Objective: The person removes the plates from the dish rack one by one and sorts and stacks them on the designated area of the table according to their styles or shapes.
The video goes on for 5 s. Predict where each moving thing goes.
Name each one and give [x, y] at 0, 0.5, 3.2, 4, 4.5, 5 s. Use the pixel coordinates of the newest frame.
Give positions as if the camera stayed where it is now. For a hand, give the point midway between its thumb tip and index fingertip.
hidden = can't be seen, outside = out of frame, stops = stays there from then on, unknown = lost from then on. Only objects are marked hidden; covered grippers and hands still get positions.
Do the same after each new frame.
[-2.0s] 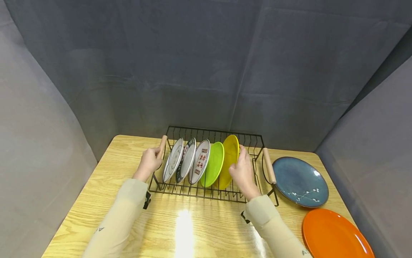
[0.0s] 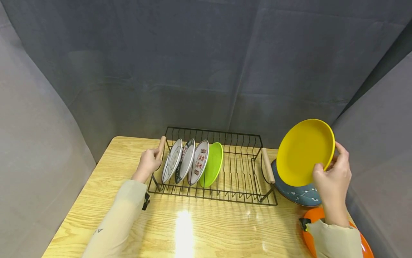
yellow plate: hidden [330, 172] hidden hidden [347, 239] [347, 239]

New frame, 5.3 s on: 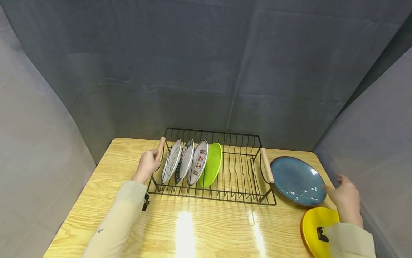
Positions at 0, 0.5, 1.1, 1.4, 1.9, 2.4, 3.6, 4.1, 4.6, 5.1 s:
white plate with black flower outline: [171, 161] [171, 161] [171, 161] [171, 161] [171, 161] [171, 161] [173, 156] [173, 156] [173, 153] [173, 144]
left hand: [166, 154] [166, 154] [166, 154] [166, 154] [166, 154] [171, 153] [184, 163] [184, 166] [184, 162] [182, 148]
right hand: [334, 180] [287, 156] [272, 163] stops

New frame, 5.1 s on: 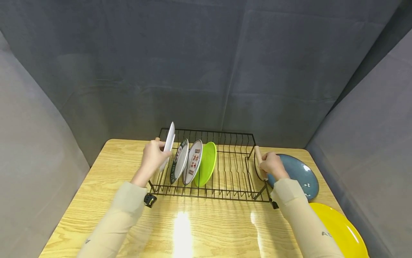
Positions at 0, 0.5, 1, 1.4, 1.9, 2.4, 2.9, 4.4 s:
white plate with black flower outline: [168, 145] [161, 128] [142, 128] [130, 140] [126, 152] [126, 160] stops
left hand: [177, 148] [168, 135] [152, 140] [142, 150] [139, 162] [140, 170] [142, 173] [144, 170]

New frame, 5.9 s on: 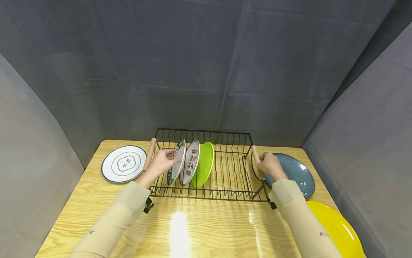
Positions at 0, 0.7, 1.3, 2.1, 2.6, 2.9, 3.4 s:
white plate with dark blue pattern: [177, 162] [178, 157] [178, 157] [172, 158] [167, 144] [160, 134] [145, 124]
left hand: [185, 153] [192, 162] [190, 165] [180, 151] [173, 138] [165, 131] [149, 133]

